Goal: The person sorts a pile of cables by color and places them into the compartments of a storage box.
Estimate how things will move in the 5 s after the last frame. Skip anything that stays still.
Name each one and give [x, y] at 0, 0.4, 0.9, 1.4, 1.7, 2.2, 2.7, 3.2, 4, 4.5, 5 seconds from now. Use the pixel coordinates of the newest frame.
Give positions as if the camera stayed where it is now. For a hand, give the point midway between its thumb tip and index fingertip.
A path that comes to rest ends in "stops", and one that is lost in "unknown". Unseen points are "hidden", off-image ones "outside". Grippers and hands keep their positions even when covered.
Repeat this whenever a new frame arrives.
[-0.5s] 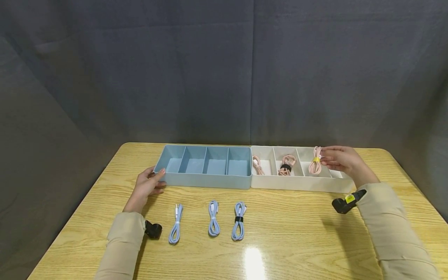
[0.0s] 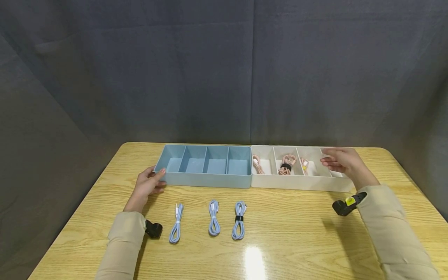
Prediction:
right hand: [317, 151] [317, 153] [316, 157] [312, 161] [306, 165] [296, 170] [285, 176] [275, 185] [257, 194] [249, 195] [241, 199]

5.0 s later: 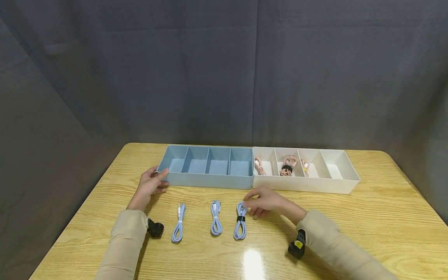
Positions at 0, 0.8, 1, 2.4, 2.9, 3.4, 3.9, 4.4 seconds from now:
blue cable with black tie: [241, 220] [242, 222] [242, 222] [242, 213] [244, 203] [244, 191] [244, 179] [245, 165]
right hand: [243, 199] [244, 203] [245, 203] [249, 194] [250, 185] [251, 174] [252, 164] [253, 152]

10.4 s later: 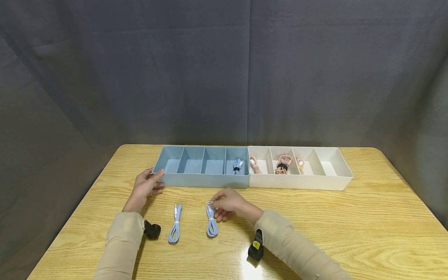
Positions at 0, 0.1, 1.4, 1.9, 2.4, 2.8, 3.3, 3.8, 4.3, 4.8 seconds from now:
blue cable with white tie: [211, 219] [211, 219] [212, 220] [211, 219] [212, 213] [213, 203] [215, 194] [218, 178] [218, 170] [217, 165]
right hand: [211, 201] [212, 202] [215, 203] [215, 202] [217, 196] [219, 185] [220, 178] [225, 166] [225, 159] [225, 155]

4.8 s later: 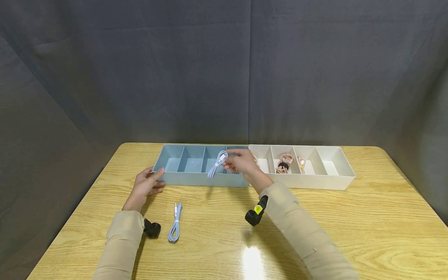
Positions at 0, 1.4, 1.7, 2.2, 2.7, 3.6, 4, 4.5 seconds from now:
right hand: [226, 154] [225, 154] [222, 158] [215, 168] [202, 180] [192, 191] [189, 196] [184, 203]

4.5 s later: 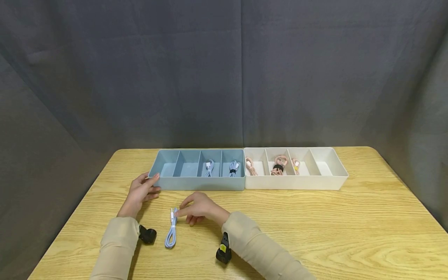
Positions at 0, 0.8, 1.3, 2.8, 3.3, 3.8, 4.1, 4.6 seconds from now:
blue cable with white tie: [172, 228] [173, 228] [175, 230] [179, 210] [182, 195] [189, 175] [192, 167] [189, 161]
right hand: [180, 207] [178, 211] [182, 210] [188, 190] [192, 177] [200, 161] [204, 154] [202, 150]

